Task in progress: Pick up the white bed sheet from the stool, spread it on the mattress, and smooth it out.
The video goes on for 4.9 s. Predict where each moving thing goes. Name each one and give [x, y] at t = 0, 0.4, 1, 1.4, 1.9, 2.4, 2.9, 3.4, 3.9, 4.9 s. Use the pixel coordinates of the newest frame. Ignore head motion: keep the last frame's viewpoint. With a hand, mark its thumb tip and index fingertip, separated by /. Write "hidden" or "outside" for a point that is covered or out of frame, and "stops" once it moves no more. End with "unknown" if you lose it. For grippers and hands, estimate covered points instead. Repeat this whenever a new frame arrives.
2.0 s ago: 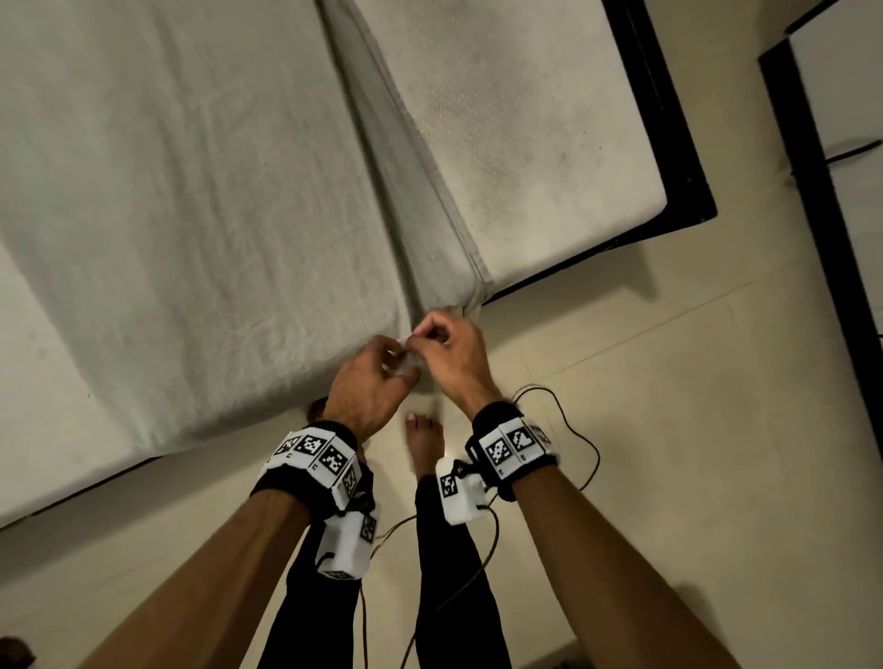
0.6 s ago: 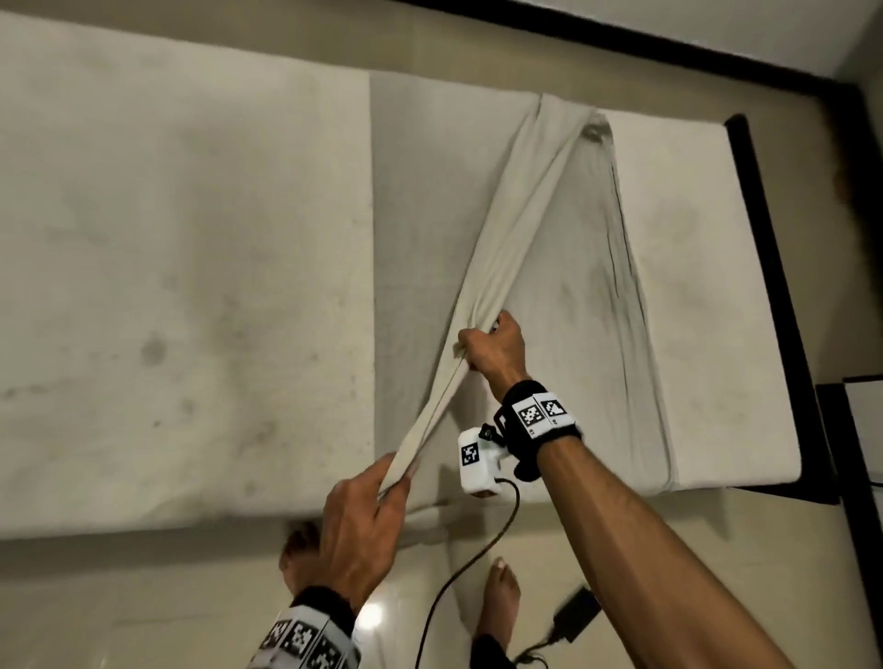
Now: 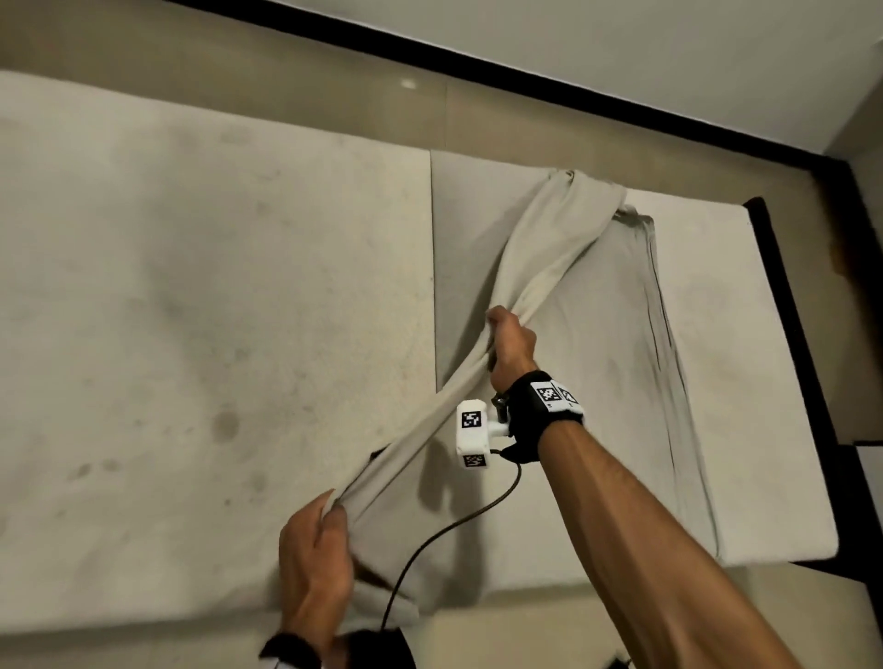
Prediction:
white bed sheet: [559, 359] [539, 350] [504, 350] [468, 344] [476, 342] [492, 344] [486, 334] [496, 327] [464, 265] [431, 327]
left hand: [331, 510]/[340, 502] [341, 416]/[339, 444] [198, 436]/[206, 449] [148, 487]/[146, 494] [206, 402]/[172, 377] [207, 339]/[208, 366] [217, 354]/[209, 352] [227, 316]/[218, 317] [205, 318]/[195, 316] [172, 452]/[162, 447]
right hand: [489, 318]/[492, 323] [475, 270]/[471, 260] [309, 237]/[311, 245] [188, 323]/[193, 319] [208, 354]/[204, 340] [282, 275]/[304, 289] [345, 261]/[353, 271] [367, 256]/[371, 261] [237, 126]/[230, 115] [206, 430]/[211, 424]

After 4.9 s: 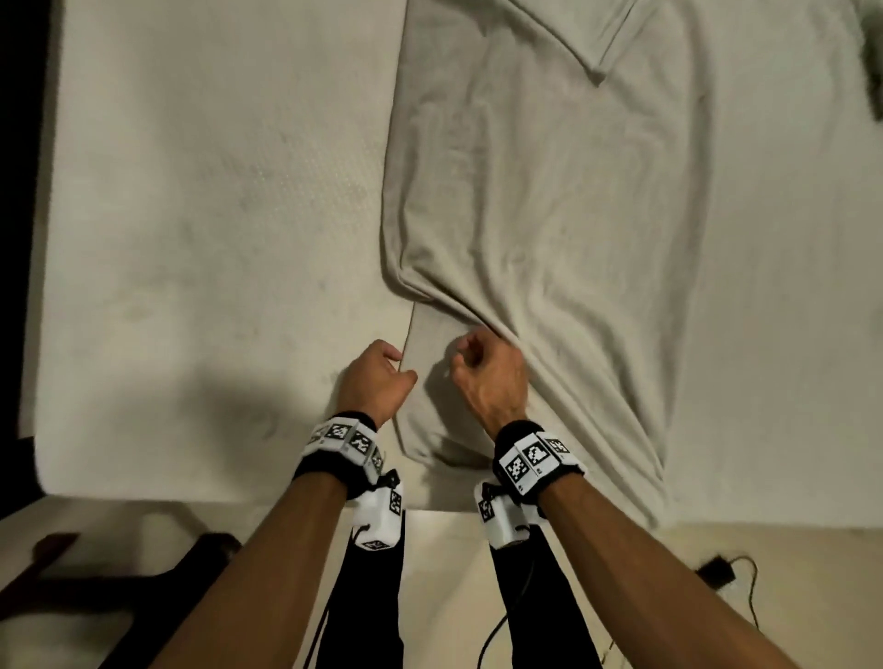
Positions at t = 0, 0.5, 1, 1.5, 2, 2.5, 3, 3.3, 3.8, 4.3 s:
white bed sheet: [635, 234] [622, 259] [613, 272] [601, 298] [601, 315] [650, 285] [632, 291] stops
left hand: [418, 371]/[404, 363] [363, 463]/[361, 478] [391, 505]/[382, 500] [382, 541]/[376, 522] [314, 570]/[308, 561] [354, 480]/[339, 471] [432, 512]/[437, 502] [597, 572]/[593, 578] outside/[865, 615] outside
right hand: [458, 355]/[462, 349] [421, 490]/[427, 448] [446, 487]/[434, 495] [424, 535]/[422, 499] [381, 539]/[386, 514] [425, 518]/[427, 501] [504, 548]/[498, 527] [648, 612]/[640, 593] outside outside

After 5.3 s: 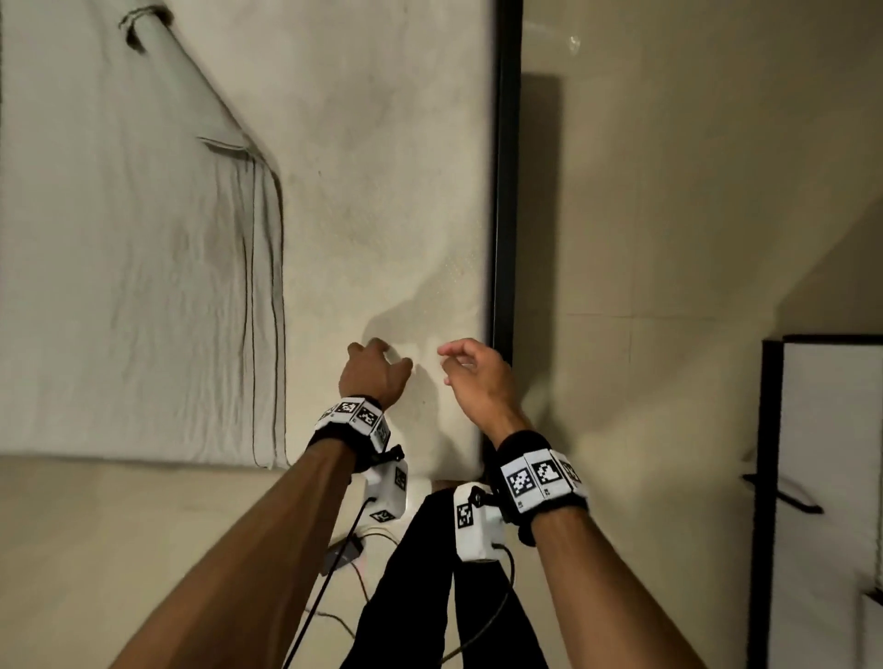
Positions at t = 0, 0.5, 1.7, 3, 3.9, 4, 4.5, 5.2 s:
white bed sheet: [117, 248] [117, 248] [117, 248] [102, 254] [233, 257] [258, 251] [314, 247] [356, 263]
left hand: [406, 363]/[385, 354] [399, 370]/[384, 363] [310, 340]/[285, 344] [265, 334]/[267, 340] [408, 348]/[390, 341] [438, 347]/[417, 337] [504, 358]/[486, 347] [505, 396]/[484, 386]
right hand: [446, 359]/[436, 356] [443, 300]/[432, 295] [353, 180]/[342, 182] [272, 164]/[270, 167] [412, 147]/[395, 161] [441, 133]/[424, 154] [516, 133]/[494, 154] [505, 273]/[490, 263]

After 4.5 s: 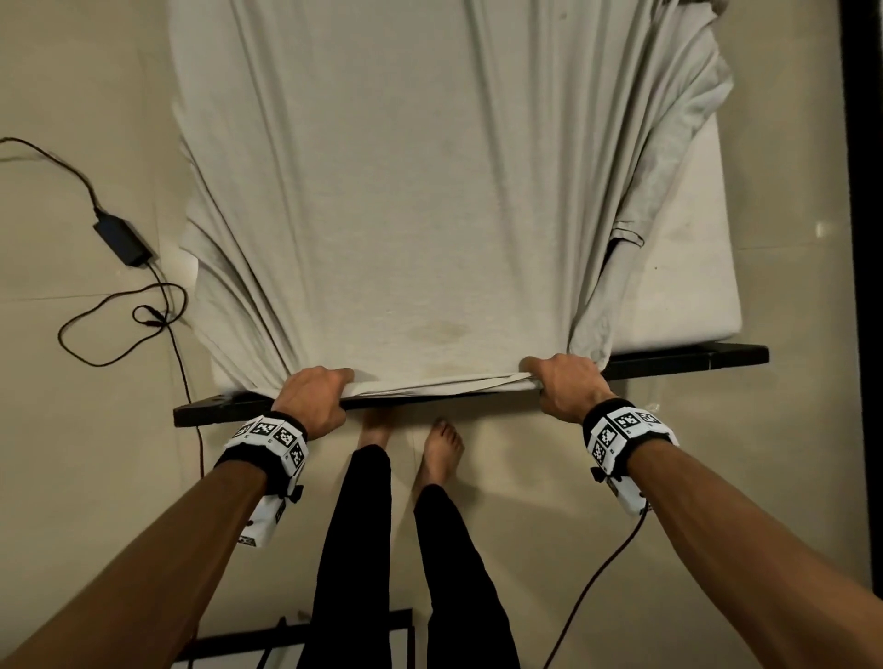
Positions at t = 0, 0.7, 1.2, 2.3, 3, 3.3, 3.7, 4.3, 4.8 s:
white bed sheet: [435, 193] [416, 243] [402, 236] [375, 229] [388, 265] [407, 266] [407, 276] [392, 209] [392, 209]
left hand: [334, 407]/[346, 386] [294, 415]/[305, 390] [210, 366]/[219, 309] [185, 424]/[186, 431] [231, 486]/[216, 487] [240, 496]/[243, 480] [251, 468]/[253, 460] [461, 371]/[456, 377] [580, 315]/[569, 314]
right hand: [546, 389]/[529, 369] [413, 399]/[425, 380] [246, 400]/[252, 363] [225, 429]/[224, 406] [268, 487]/[265, 470] [278, 491]/[277, 478] [305, 491]/[308, 465] [554, 347]/[557, 343] [602, 314]/[602, 305]

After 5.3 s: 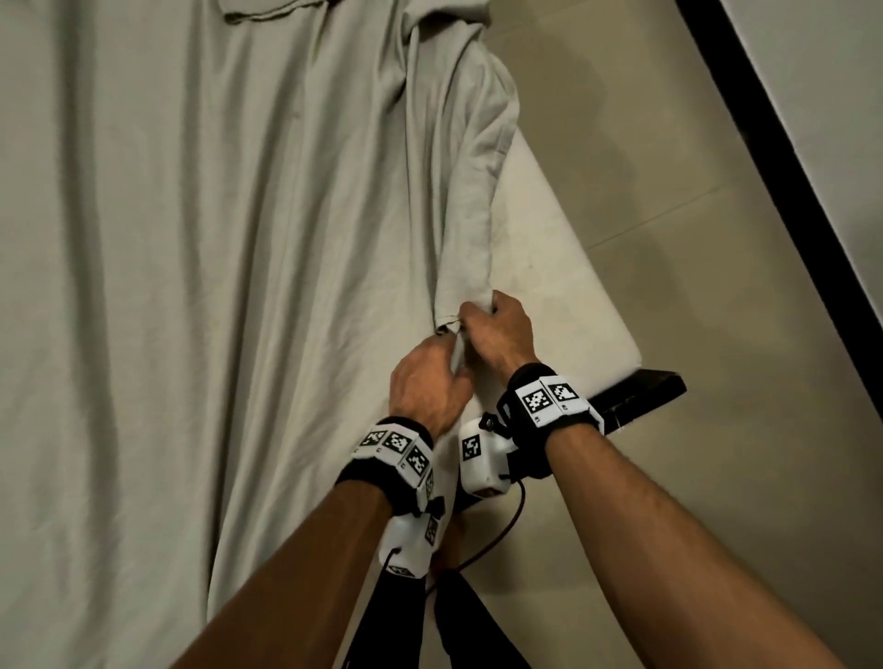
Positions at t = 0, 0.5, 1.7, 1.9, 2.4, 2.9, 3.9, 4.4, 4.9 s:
white bed sheet: [235, 290] [274, 304] [348, 333] [332, 320] [296, 322] [296, 319] [242, 286] stops
left hand: [463, 370]/[460, 360] [595, 426]/[593, 411] [706, 456]/[707, 452] [648, 423]/[634, 415] [557, 438]/[556, 430] [536, 436]/[538, 435] [267, 516]/[267, 510] outside unknown
right hand: [466, 304]/[468, 310] [612, 368]/[604, 374] [755, 417]/[756, 399] [681, 408]/[687, 387] [663, 377]/[656, 367] [612, 380]/[628, 352] [377, 485]/[379, 450] outside unknown

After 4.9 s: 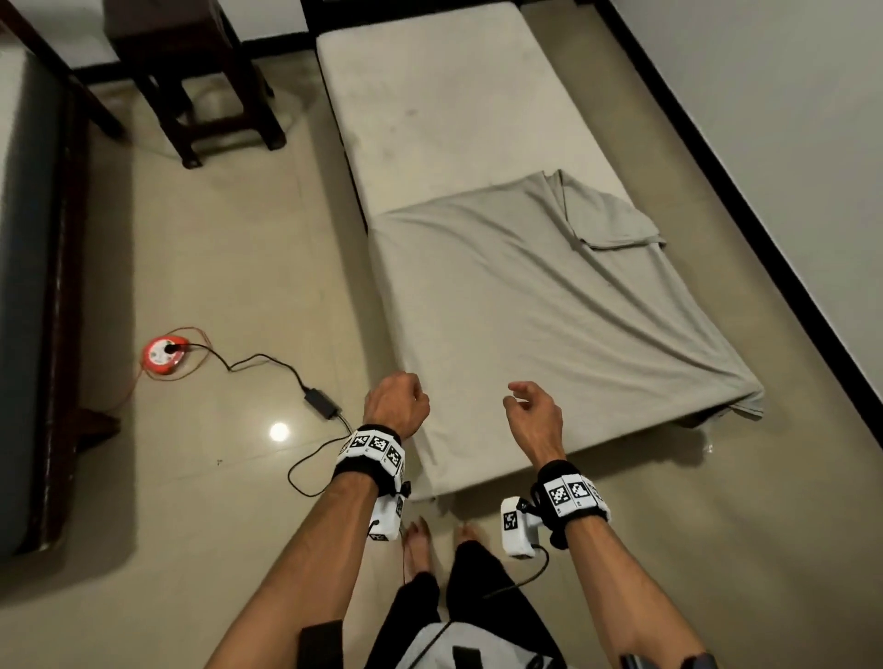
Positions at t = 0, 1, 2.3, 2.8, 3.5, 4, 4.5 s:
white bed sheet: [538, 317] [538, 317] [489, 332] [504, 362] [501, 357] [497, 361] [516, 347]
left hand: [421, 396]/[419, 400] [445, 386]/[443, 388] [466, 490]/[465, 487] [454, 517]/[458, 509] [460, 507]/[461, 495] [457, 507]/[456, 500] [499, 522]/[479, 510]
right hand: [511, 399]/[511, 387] [502, 422]/[495, 422] [435, 497]/[424, 504] [468, 514]/[459, 513] [481, 525]/[476, 529] [468, 532]/[470, 533] [477, 513]/[478, 513]

